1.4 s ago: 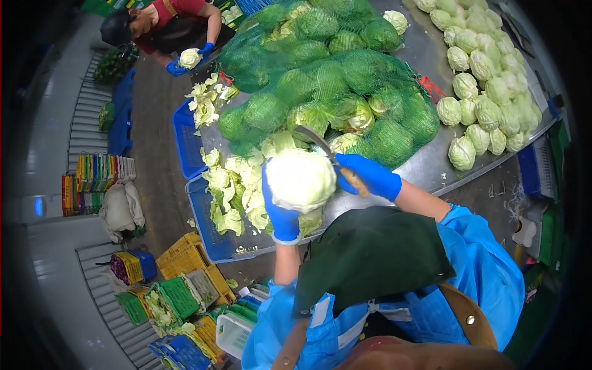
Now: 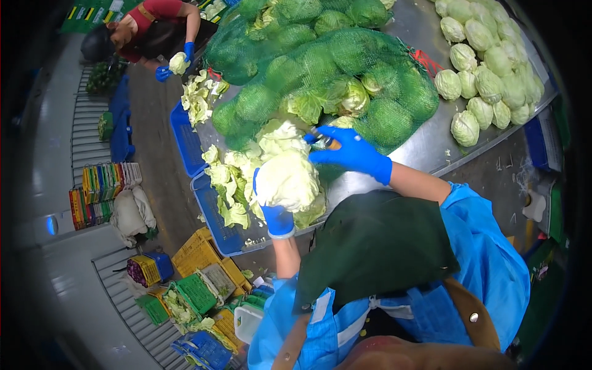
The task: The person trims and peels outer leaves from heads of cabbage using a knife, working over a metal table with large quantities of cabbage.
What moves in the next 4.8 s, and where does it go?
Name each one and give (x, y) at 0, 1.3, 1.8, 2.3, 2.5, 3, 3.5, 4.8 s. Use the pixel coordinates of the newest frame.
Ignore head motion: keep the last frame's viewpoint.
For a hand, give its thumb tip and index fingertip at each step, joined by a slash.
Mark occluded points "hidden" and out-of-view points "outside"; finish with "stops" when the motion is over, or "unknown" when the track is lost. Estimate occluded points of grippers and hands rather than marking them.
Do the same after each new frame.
curved knife with wooden handle: (321, 138) (364, 122) (434, 121) (492, 66) (497, 57) (491, 24) (408, 78) (313, 167)
pale peeled cabbage: (287, 181) (294, 169) (405, 116) (483, 42) (494, 37) (476, 34) (476, 34) hidden
green leafy cabbage: (346, 130) (346, 130) (346, 130) (346, 130) (346, 130) (346, 130) (346, 130) (283, 203)
pile of loose cabbage leaves: (237, 181) (237, 181) (237, 181) (237, 181) (237, 181) (237, 181) (254, 188) (229, 182)
left hand: (276, 193)/(265, 174) (320, 177)/(314, 160) (404, 142)/(405, 133) (426, 122)/(422, 115) (406, 125)/(403, 121) (329, 171)/(319, 167) (308, 192)/(295, 182) (267, 198)/(270, 189)
right hand: (311, 155)/(312, 141) (346, 141)/(337, 99) (434, 110)/(422, 116) (515, 72)/(505, 58) (512, 52)/(505, 42) (481, 23)/(474, 11) (398, 93)/(389, 87) (321, 188)/(308, 177)

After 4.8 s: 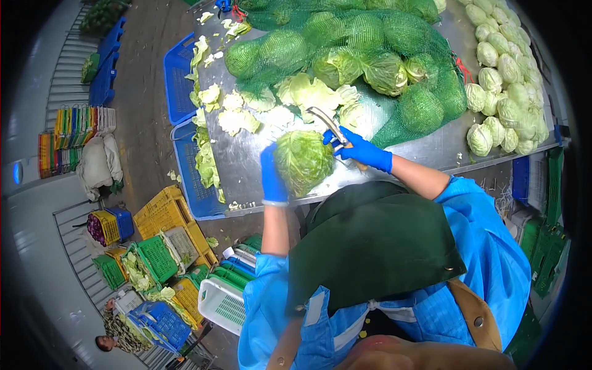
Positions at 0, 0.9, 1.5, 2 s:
curved knife with wooden handle: (335, 130) (307, 149) (315, 144) (320, 141)
green leafy cabbage: (302, 161) (293, 146) stops
left hand: (274, 154)/(278, 145) (310, 159)/(267, 140) (312, 161)/(271, 136) (303, 162)/(267, 139)
right hand: (338, 155)/(325, 140) (318, 158)/(314, 151) (324, 155)/(321, 152) (319, 147)/(320, 145)

